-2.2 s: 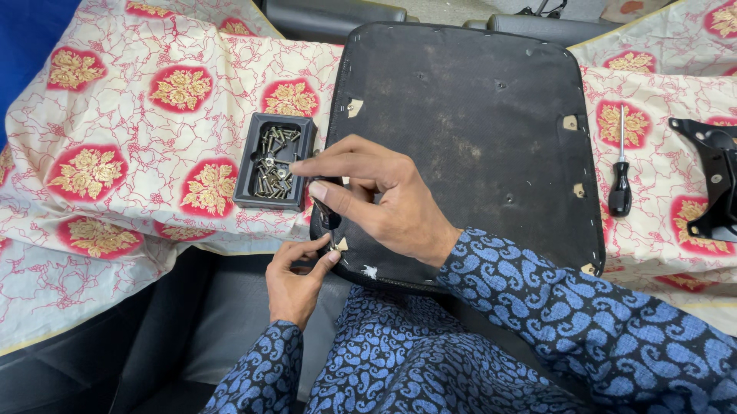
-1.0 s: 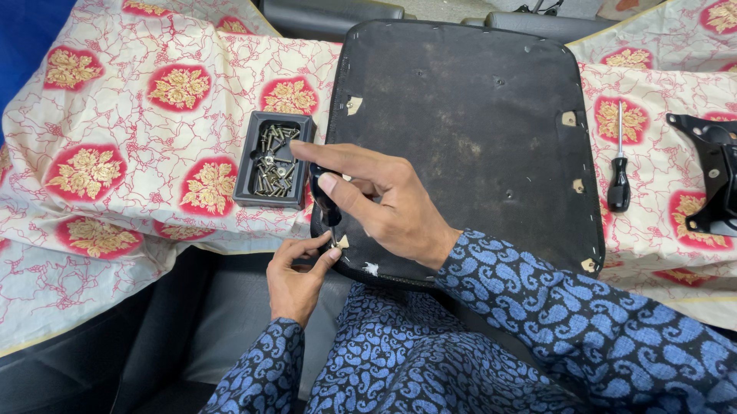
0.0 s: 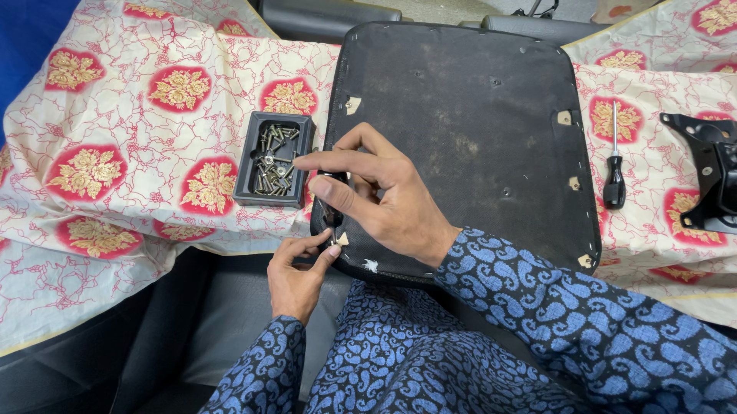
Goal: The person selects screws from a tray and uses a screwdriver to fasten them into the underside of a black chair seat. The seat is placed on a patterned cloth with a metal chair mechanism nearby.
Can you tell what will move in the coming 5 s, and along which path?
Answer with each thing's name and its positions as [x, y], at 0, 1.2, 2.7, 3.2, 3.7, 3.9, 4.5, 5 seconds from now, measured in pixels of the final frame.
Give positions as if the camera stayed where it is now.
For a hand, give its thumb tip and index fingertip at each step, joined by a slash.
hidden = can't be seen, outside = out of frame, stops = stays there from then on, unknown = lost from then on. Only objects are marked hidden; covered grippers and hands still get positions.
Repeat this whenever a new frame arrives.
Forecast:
right hand: [323, 189]/[305, 165] [328, 188]/[306, 166] [341, 182]/[312, 154] [342, 184]/[310, 149] [329, 185]/[304, 160] [344, 186]/[306, 147] [341, 178]/[313, 150] [326, 188]/[307, 160]

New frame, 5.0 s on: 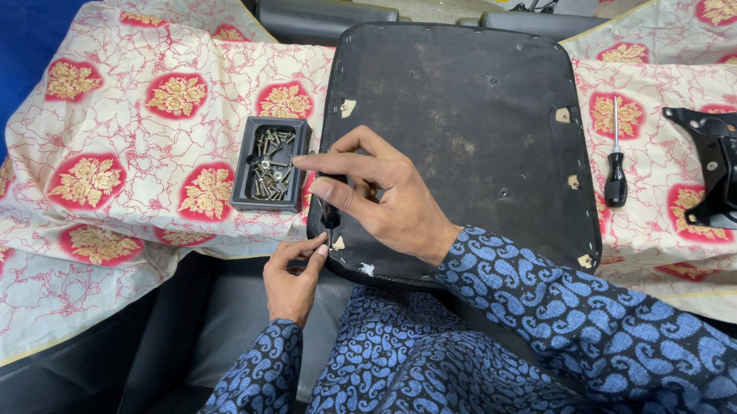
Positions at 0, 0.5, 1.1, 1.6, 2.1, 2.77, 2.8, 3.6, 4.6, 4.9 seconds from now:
right hand: [321, 190]/[301, 163] [316, 197]/[302, 170] [326, 190]/[308, 162] [324, 189]/[298, 155] [332, 189]/[308, 155] [325, 194]/[302, 162] [324, 195]/[302, 164] [315, 202]/[301, 167] [318, 193]/[291, 157] [313, 203]/[296, 169]

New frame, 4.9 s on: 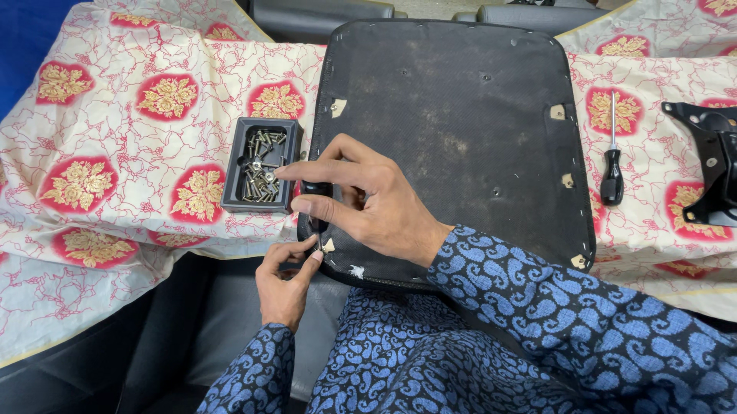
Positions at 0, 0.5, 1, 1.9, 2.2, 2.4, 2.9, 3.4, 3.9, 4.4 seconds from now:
right hand: [301, 207]/[283, 173] [306, 204]/[284, 173] [312, 201]/[284, 163] [299, 211]/[281, 178] [314, 197]/[279, 159] [295, 208]/[273, 181] [308, 203]/[282, 167] [310, 202]/[281, 165] [311, 196]/[276, 155] [308, 202]/[278, 162]

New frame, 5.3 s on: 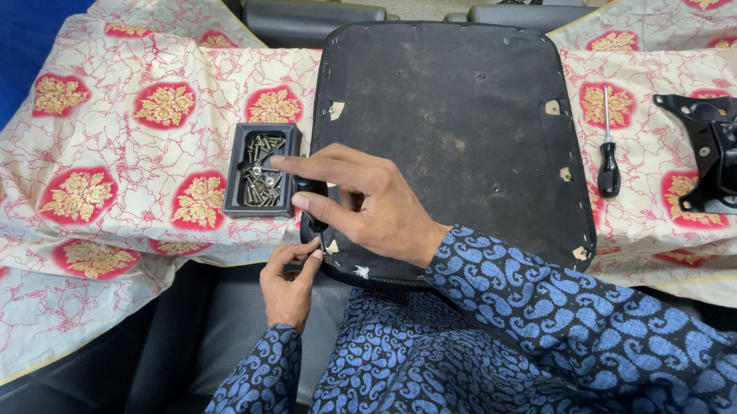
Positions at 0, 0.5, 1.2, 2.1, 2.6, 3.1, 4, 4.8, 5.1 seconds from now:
black-handled screwdriver: [314, 212] [313, 209] [312, 208] [322, 207] [406, 174] [655, 137] [651, 160] [654, 179] [654, 179]
left hand: [320, 256]/[319, 242] [320, 256]/[318, 242] [320, 255]/[319, 243] [319, 257]/[318, 243] [314, 227]/[314, 220] [424, 195]/[416, 151] [434, 205]/[420, 160] [272, 159]/[264, 143] [277, 167]/[268, 146]
right hand: [305, 204]/[281, 166] [313, 197]/[284, 156] [311, 197]/[282, 157] [302, 200]/[290, 167] [416, 133]/[418, 129] [681, 159]/[671, 163] [639, 185]/[652, 178] [435, 188]/[430, 182] [435, 188]/[431, 184]

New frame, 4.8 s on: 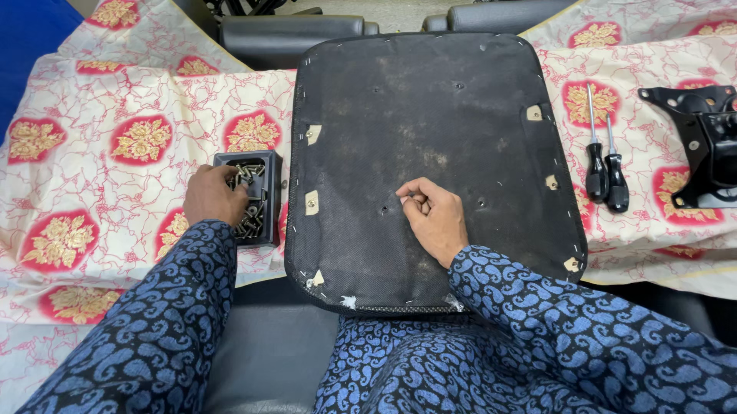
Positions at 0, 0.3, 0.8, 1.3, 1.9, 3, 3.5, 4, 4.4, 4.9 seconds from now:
small metal screw: hidden hidden hidden [258, 171] [417, 179] [488, 198] [577, 216] [573, 248] stops
left hand: [243, 187]/[234, 172] [250, 195]/[239, 174] [242, 187]/[241, 176] [264, 178]/[257, 164] [409, 184]/[411, 161] [475, 248]/[465, 167] [485, 252]/[480, 179] [566, 285]/[577, 241] [570, 281]/[574, 238] [568, 278]/[569, 228]
right hand: [406, 201]/[401, 196] [406, 202]/[402, 197] [408, 202]/[403, 199] [410, 200]/[405, 195] [421, 182]/[418, 184] [490, 203]/[490, 199] [585, 225]/[582, 216] [589, 246]/[580, 245] [582, 246]/[576, 244] [587, 246]/[581, 241]

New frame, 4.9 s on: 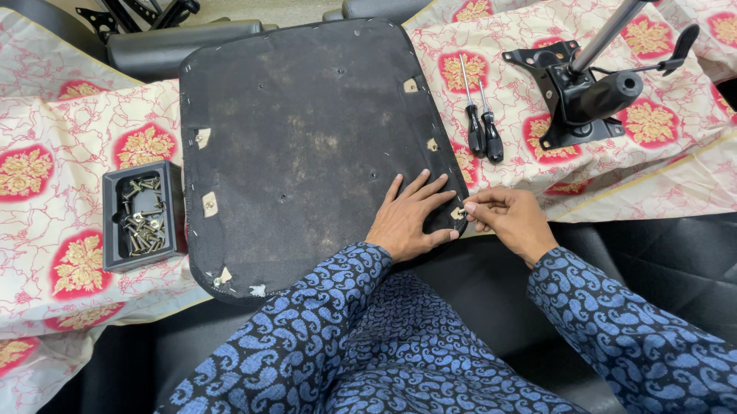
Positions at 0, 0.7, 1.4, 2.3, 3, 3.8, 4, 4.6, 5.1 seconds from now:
black-handled screwdriver: [491, 127] [491, 127] [491, 127] [484, 124] [513, 114] [504, 124] [532, 139] [532, 152] [524, 149]
left hand: [455, 238]/[452, 193] [456, 235]/[456, 198] [458, 223]/[453, 201] [463, 222]/[451, 217] stops
right hand: [471, 207]/[468, 204] [466, 209]/[464, 208] [457, 211]/[460, 208] [485, 141]/[505, 131] [546, 117]/[539, 122] [483, 127]/[522, 68] [512, 124]/[567, 71] [502, 154]/[560, 92] [514, 145]/[545, 88]

